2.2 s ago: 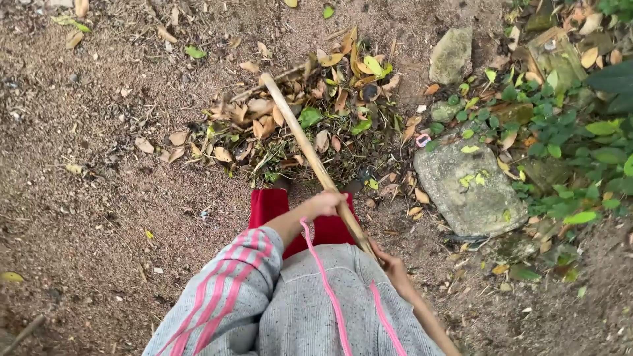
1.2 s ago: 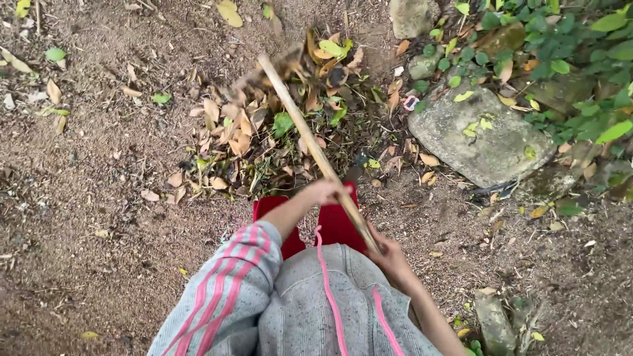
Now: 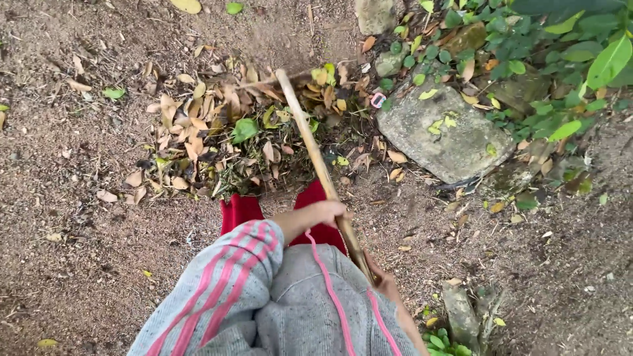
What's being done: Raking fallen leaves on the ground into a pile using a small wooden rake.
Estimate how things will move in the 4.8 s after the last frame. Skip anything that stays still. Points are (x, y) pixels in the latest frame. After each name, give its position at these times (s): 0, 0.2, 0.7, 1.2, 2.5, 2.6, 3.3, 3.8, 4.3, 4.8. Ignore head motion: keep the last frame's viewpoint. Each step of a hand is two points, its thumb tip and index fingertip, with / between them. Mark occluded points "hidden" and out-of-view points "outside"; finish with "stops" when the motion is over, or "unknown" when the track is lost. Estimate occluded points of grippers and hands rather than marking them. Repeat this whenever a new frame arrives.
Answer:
small wooden rake: (311, 144) (308, 152) (239, 113) (265, 170) (237, 209) (204, 212) (241, 227) (217, 203) (261, 198) (278, 186)
pile of fallen leaves: (249, 133) (250, 137) (227, 131) (240, 155) (245, 183) (233, 189) (240, 192) (238, 181) (250, 183) (263, 183)
left hand: (357, 218)/(349, 211) (359, 224)/(354, 221) (295, 142)/(285, 139) (341, 203)/(339, 203) (322, 214)/(315, 210) (288, 206)/(278, 202) (315, 225)/(308, 220) (295, 211)/(289, 206) (329, 209)/(319, 202) (346, 216)/(339, 214)
right hand: (356, 280)/(360, 253) (376, 272)/(370, 257) (305, 210)/(303, 174) (366, 255)/(346, 218) (353, 261)/(337, 230) (308, 259)/(293, 227) (362, 262)/(342, 239) (340, 264)/(324, 238) (362, 276)/(348, 244) (380, 272)/(370, 242)

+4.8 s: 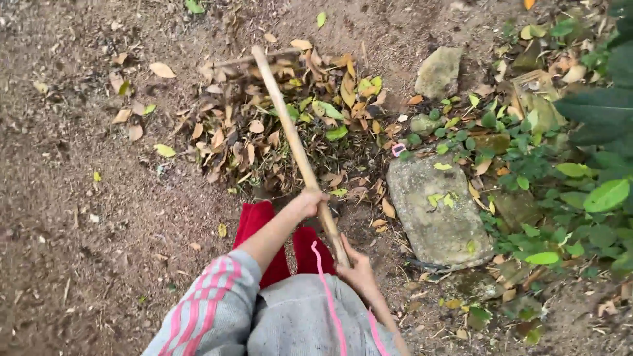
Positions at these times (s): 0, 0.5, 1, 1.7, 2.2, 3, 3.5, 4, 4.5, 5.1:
small wooden rake: (290, 131) (320, 123) (331, 151) (373, 159) (365, 187) (369, 234) (375, 151) (327, 185) (311, 116) (290, 176)
pile of fallen leaves: (280, 119) (285, 117) (292, 124) (317, 134) (316, 147) (330, 167) (333, 159) (302, 160) (292, 146) (283, 158)
left hand: (333, 194)/(327, 191) (338, 175)/(335, 177) (349, 229)/(347, 223) (374, 233)/(379, 230) (365, 264)/(363, 260) (372, 311)/(370, 314) (386, 209)/(376, 200) (358, 263)/(344, 247) (341, 180)/(321, 171) (334, 246)/(331, 243)
right hand: (335, 265)/(341, 230) (332, 228)/(344, 202) (352, 288)/(348, 264) (351, 281)/(367, 257) (358, 325)/(364, 301) outside/(376, 345) (370, 267)/(380, 238) (343, 314)/(350, 286) (321, 236)/(332, 203) (332, 304)/(337, 271)

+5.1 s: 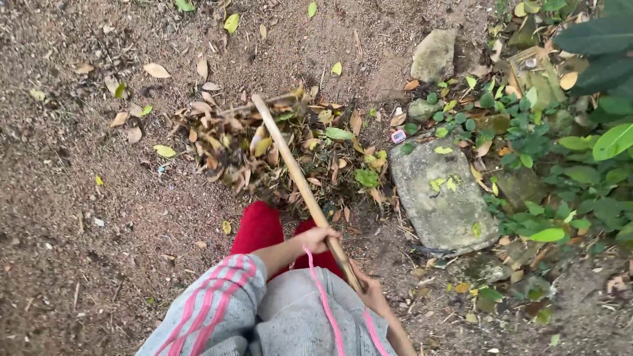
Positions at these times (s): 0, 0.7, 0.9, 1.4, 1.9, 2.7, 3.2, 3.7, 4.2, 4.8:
small wooden rake: (293, 166) (219, 108) (219, 141) (242, 177) (160, 128) (244, 194) (235, 148) (288, 192) (286, 160) (302, 187)
pile of fallen leaves: (285, 148) (268, 144) (265, 149) (260, 155) (240, 149) (259, 162) (265, 158) (289, 173) stops
left hand: (342, 233)/(338, 230) (266, 136)/(261, 136) (274, 165)/(270, 167) (309, 215)/(307, 215) (218, 140)/(210, 144) (322, 225)/(319, 220) (292, 178)/(271, 173) (355, 232)/(340, 230) (325, 200)/(312, 195) (339, 265)/(337, 264)
right hand: (343, 291)/(346, 257) (273, 192)/(270, 160) (283, 225)/(276, 190) (328, 267)/(320, 240) (216, 177)/(215, 153) (349, 277)/(342, 251) (301, 231)/(297, 204) (367, 295)/(363, 269) (328, 258)/(329, 230) (346, 331)/(347, 302)

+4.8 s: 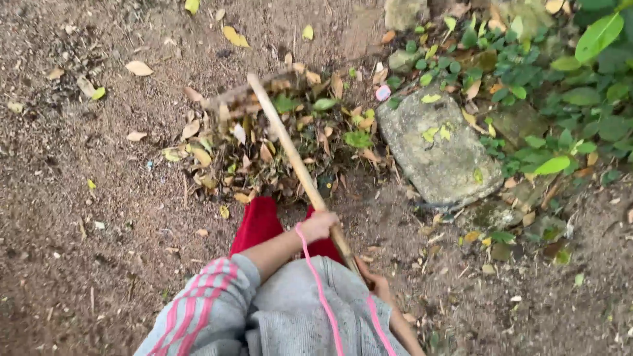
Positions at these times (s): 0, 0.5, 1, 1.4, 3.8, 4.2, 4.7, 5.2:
small wooden rake: (291, 150) (294, 113) (311, 167) (325, 119) (352, 207) (333, 172) (309, 192) (284, 171)
pile of fallen leaves: (277, 133) (274, 132) (277, 145) (276, 134) (328, 177) (319, 179) (301, 180) (294, 179)
left hand: (340, 223)/(338, 223) (322, 169)/(318, 172) (347, 252)/(318, 234) (335, 182)/(339, 170) (390, 267)/(350, 256) (365, 229)/(342, 225) (350, 246)/(343, 246) (324, 217)/(319, 219)
right hand: (354, 283)/(353, 256) (315, 226)/(327, 198) (348, 315)/(336, 304) (326, 220)/(338, 201) (380, 337)/(382, 305) (364, 296)/(367, 263) (352, 317)/(355, 284) (328, 292)/(331, 260)

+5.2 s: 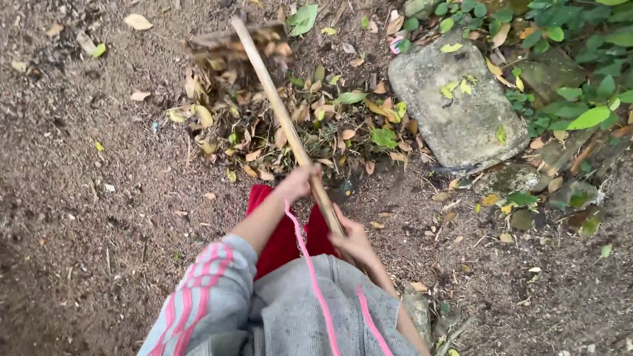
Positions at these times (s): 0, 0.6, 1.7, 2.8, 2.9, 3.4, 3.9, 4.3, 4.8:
small wooden rake: (280, 111) (265, 153) (257, 178) (299, 180) (302, 178) (289, 148) (319, 181) (249, 162) (277, 210)
pile of fallen leaves: (292, 121) (282, 131) (276, 141) (301, 155) (307, 155) (313, 153) (307, 164) (299, 163) (295, 162)
left hand: (324, 164)/(320, 167) (329, 200)/(325, 201) (326, 204)/(323, 204) (378, 221)/(365, 217) (370, 212)/(356, 215) (336, 173)/(327, 171) (381, 226)/(370, 222) (299, 185)/(294, 187) (353, 238)/(348, 241)
right hand: (327, 238)/(331, 207) (346, 265)/(342, 231) (370, 233)/(353, 230) (387, 267)/(377, 239) (394, 270)/(383, 243) (352, 226)/(351, 203) (399, 288)/(395, 256) (324, 246)/(317, 215) (384, 300)/(373, 273)

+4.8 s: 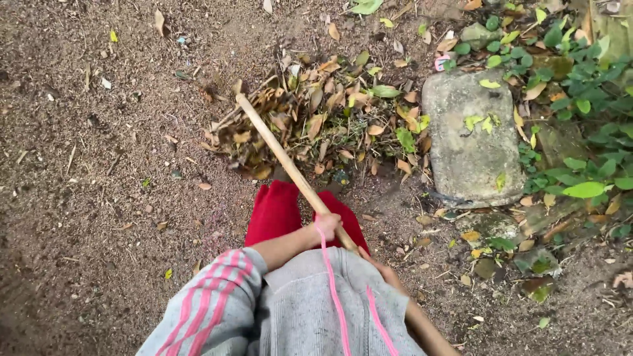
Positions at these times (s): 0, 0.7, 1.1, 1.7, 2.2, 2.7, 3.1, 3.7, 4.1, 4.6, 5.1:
small wooden rake: (283, 158) (296, 85) (325, 147) (352, 99) (373, 183) (401, 140) (402, 201) (407, 180) (408, 228) (410, 186) (395, 213)
pile of fallen leaves: (318, 119) (319, 105) (325, 113) (364, 112) (377, 143) (392, 149) (392, 165) (400, 180) (401, 187) (412, 191) (394, 184)
left hand: (345, 213)/(337, 215) (324, 140)/(320, 147) (346, 232)/(341, 232) (359, 148)/(348, 145) (366, 261)/(353, 254) (395, 179)/(382, 170) (383, 272)/(373, 269) (383, 228)/(377, 223) (381, 297)/(370, 283) (379, 245)/(385, 237) (391, 284)/(378, 277)
right hand: (359, 276)/(356, 249) (315, 202)/(326, 173) (360, 295)/(351, 273) (350, 193)/(357, 178) (376, 317)/(370, 298) (385, 228)/(391, 215) (384, 326)/(385, 310) (375, 279)/(379, 269) outside/(382, 342) (389, 299)/(391, 279) (392, 355)/(392, 327)

